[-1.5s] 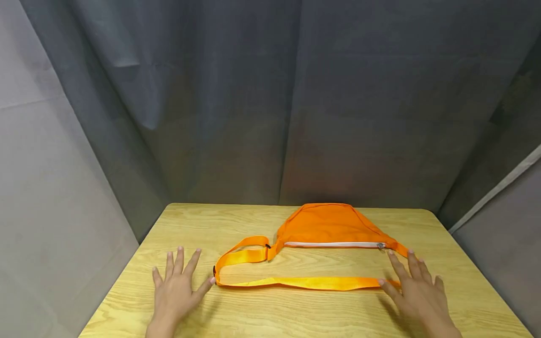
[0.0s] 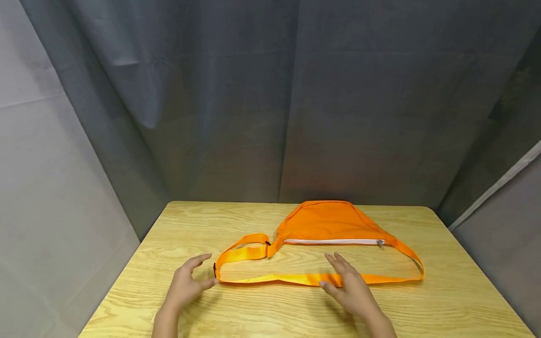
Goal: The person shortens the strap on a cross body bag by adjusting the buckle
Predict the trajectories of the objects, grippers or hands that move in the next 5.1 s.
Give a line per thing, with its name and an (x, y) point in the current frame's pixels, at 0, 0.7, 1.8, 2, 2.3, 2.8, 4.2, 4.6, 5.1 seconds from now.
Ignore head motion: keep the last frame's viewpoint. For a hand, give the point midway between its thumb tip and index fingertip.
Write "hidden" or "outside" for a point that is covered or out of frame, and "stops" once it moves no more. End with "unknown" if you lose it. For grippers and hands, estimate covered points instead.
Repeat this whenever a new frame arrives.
left hand: (224, 264) (224, 264) (228, 272) (228, 272) (230, 272) (236, 271) (273, 283) (280, 287) (282, 287)
right hand: (329, 265) (296, 267) (272, 279) (271, 280) (274, 280) (285, 271) (300, 271) (285, 284) (288, 282)

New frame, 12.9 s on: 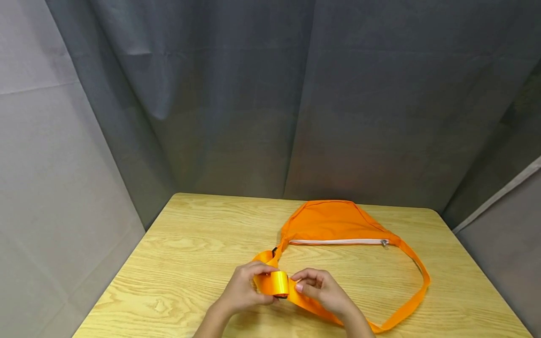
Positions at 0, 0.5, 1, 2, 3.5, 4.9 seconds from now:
left hand: (286, 283) (287, 284) (289, 285) (288, 283) (259, 283) (257, 278)

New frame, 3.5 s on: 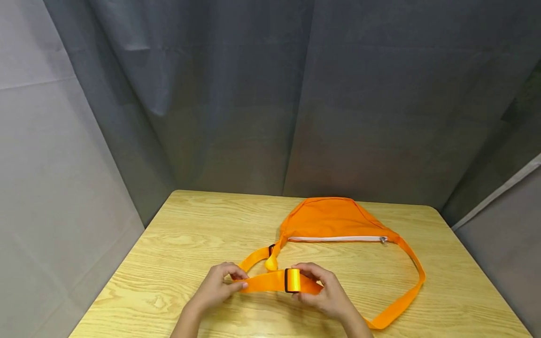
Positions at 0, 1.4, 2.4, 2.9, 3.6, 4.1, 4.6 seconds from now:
left hand: (258, 279) (255, 275) (290, 280) (284, 276) stops

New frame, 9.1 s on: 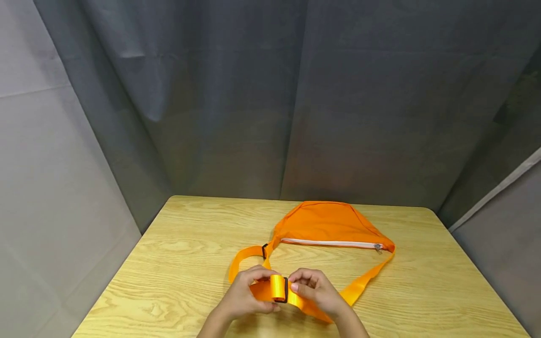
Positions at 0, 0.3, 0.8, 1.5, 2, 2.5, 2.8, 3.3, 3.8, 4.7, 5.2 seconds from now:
left hand: (286, 289) (285, 287) (287, 288) (285, 284) (285, 284) (285, 282) (284, 281) (285, 283) (280, 279) (270, 276) (287, 274)

